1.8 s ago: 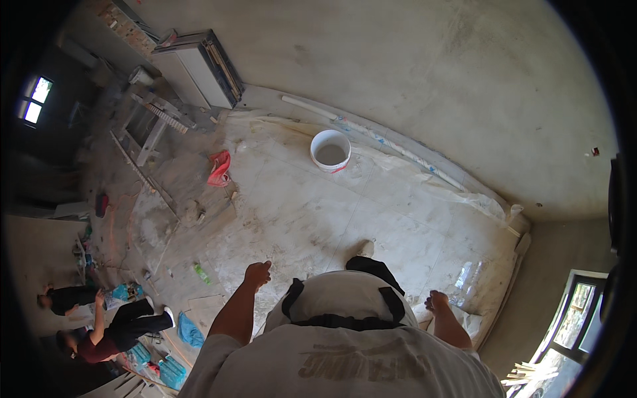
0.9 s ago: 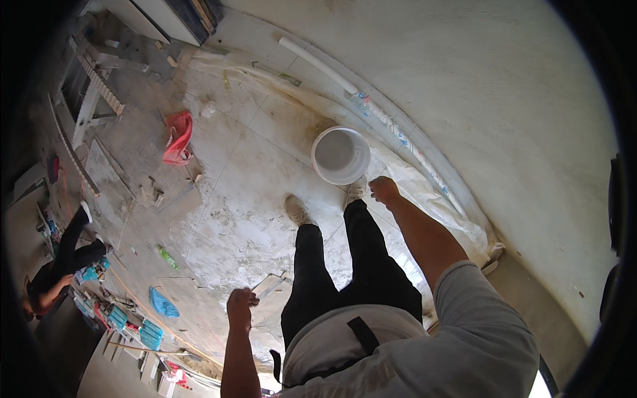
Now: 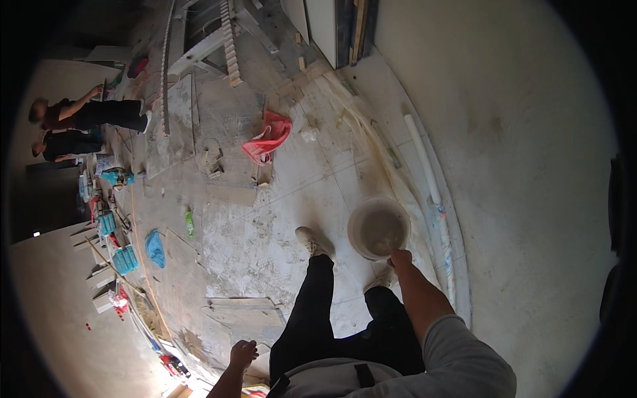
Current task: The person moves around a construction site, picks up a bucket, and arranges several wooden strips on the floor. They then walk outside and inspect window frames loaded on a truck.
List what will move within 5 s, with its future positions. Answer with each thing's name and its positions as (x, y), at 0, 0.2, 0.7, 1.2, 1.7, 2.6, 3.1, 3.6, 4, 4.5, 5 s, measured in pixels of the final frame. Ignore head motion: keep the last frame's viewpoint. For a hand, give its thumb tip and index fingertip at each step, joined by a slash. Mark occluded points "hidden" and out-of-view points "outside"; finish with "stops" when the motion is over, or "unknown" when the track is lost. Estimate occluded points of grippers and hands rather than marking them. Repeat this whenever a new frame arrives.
white plastic bucket: (378, 230) (367, 214) (316, 103) (283, 70) (273, 68) stops
left hand: (254, 341)/(254, 347) (250, 330)/(250, 337) (254, 329)/(259, 331) (314, 356)/(320, 358) (289, 283)/(299, 288) (285, 325)/(296, 324) (299, 313)/(299, 309) (269, 329)/(271, 326) (231, 355)/(238, 350) (246, 350)/(248, 348) (241, 374)/(243, 367)
right hand: (392, 246)/(392, 251) (386, 236)/(386, 240) (346, 127)/(346, 129) (304, 90)/(307, 93) (406, 144)/(411, 148) (246, 120)/(255, 121) (172, 180)/(172, 180) (153, 238)/(153, 237) (150, 269)/(149, 267) (143, 326)/(141, 324) (161, 335)/(160, 333)

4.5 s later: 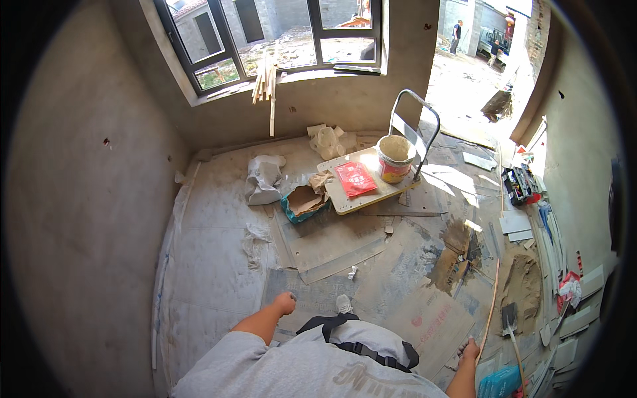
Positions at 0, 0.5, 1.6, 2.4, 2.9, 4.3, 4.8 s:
left hand: (294, 300)/(295, 300) (305, 273)/(301, 282) (239, 292)/(244, 299) (210, 251)/(213, 258) (204, 203)/(204, 210) (257, 118)/(256, 122) (263, 116)/(265, 118)
right hand: (470, 335)/(467, 341) (449, 315)/(449, 318) (361, 208)/(364, 209) (315, 168)/(317, 169) (314, 176)/(316, 180) (270, 127)/(273, 132) (265, 120)/(265, 126)

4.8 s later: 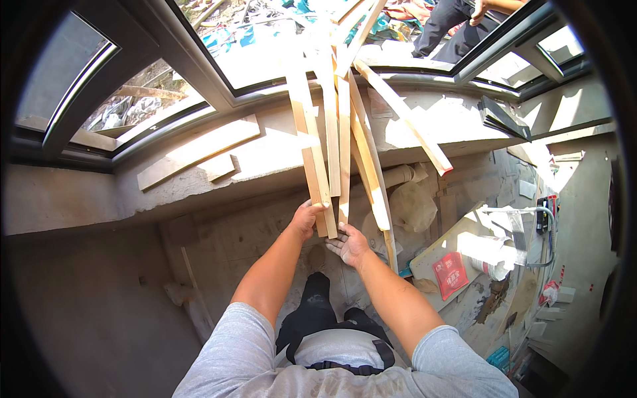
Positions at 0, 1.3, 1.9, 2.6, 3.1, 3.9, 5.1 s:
light wooden strip: (307, 149) (284, 165) (280, 364) (280, 375) (263, 381) (266, 357) (244, 328)
light wooden strip: (317, 154) (297, 180) (284, 371) (276, 383) (257, 388) (253, 371) (225, 355)
light wooden strip: (330, 124) (342, 153) (324, 324) (260, 342) (222, 342) (228, 333) (220, 338)
light wooden strip: (344, 144) (340, 208) (318, 371) (252, 359) (218, 355) (226, 338) (217, 309)
left hand: (326, 203)/(326, 198) (325, 234)/(329, 223) (318, 363)/(318, 356) (306, 370)/(307, 369) (285, 375)/(287, 374) (294, 355)/(295, 353) (275, 323)/(278, 322)
right hand: (341, 222)/(333, 224) (356, 237)/(350, 228) (383, 327)/(377, 320) (292, 333)/(290, 327) (243, 330)/(245, 328) (252, 314)/(255, 312) (252, 291)/(254, 284)

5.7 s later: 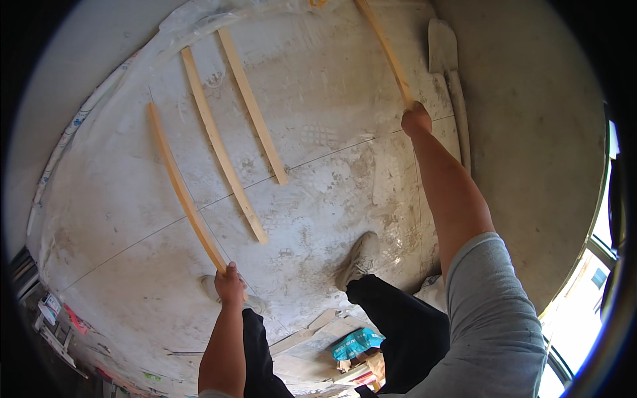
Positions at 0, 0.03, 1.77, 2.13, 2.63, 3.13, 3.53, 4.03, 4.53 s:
light wooden strip: (182, 196) (183, 198) (169, 230) (123, 247) (110, 226) (106, 228) (110, 258) (100, 230) (112, 239)
light wooden strip: (219, 147) (219, 147) (199, 181) (158, 238) (148, 203) (157, 198) (166, 189) (164, 181) (171, 172)
light wooden strip: (389, 54) (389, 55) (396, 80) stops
left hand: (232, 263)/(234, 269) (233, 264)/(234, 271) (227, 289)/(233, 293) (181, 281)/(181, 285) (154, 255)/(155, 260) (151, 264)/(150, 267) (158, 284)/(158, 286) (138, 259)/(130, 261) (231, 259)/(216, 256)
right hand: (408, 110)/(415, 103) (409, 111)/(415, 104) (245, 230)/(257, 217) (239, 266)/(248, 251) (211, 238)/(223, 223) (206, 243)/(219, 230) (211, 243)/(222, 230) (196, 235)/(212, 218) (322, 235)/(333, 224)

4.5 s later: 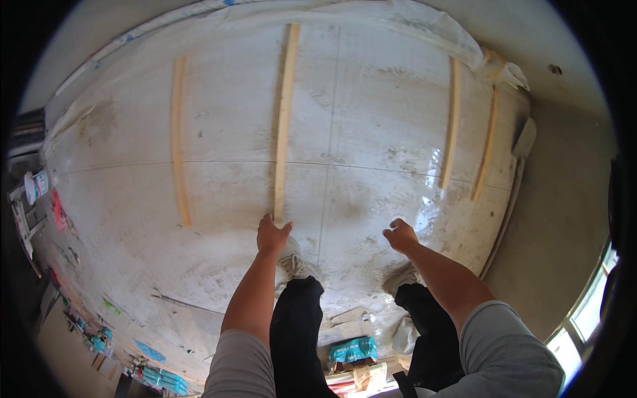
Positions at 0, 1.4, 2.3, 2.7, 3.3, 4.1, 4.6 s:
left hand: (283, 223)/(265, 215) (303, 307)/(293, 300) (274, 309)/(269, 304) (286, 295)/(275, 288) (413, 238)/(396, 241) (398, 151)/(375, 151) (477, 266)/(465, 262)
right hand: (383, 232)/(391, 226) (485, 316)/(482, 317) (499, 306)/(494, 305) (467, 321)/(462, 322) (507, 282)/(500, 286) (463, 337)/(455, 337) (469, 341)/(457, 331)

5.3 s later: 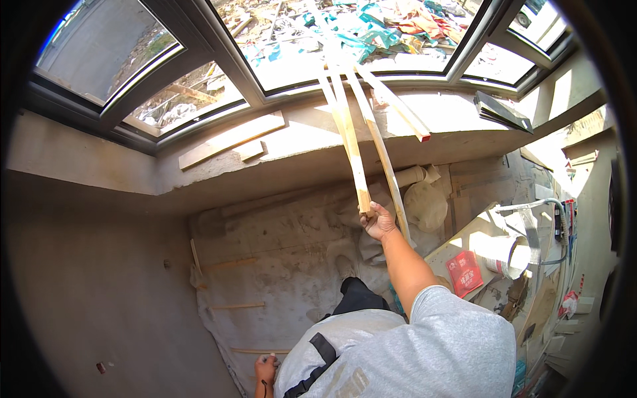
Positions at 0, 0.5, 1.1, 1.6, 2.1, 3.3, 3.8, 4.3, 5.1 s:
light wooden strip: (342, 134) (327, 142) (206, 392) outside outside outside outside outside outside
light wooden strip: (350, 134) (334, 129) (211, 393) outside outside outside outside outside outside
long translucent plastic sheet: (217, 338) (217, 338) (217, 338) (217, 338) (217, 338) (217, 338) (217, 338) outside outside
left hand: (273, 354)/(273, 358) (313, 360)/(313, 363) (328, 391)/(329, 387) outside outside outside outside outside outside
right hand: (375, 201)/(366, 201) (347, 166)/(335, 165) (320, 360)/(308, 359) outside outside outside outside outside outside

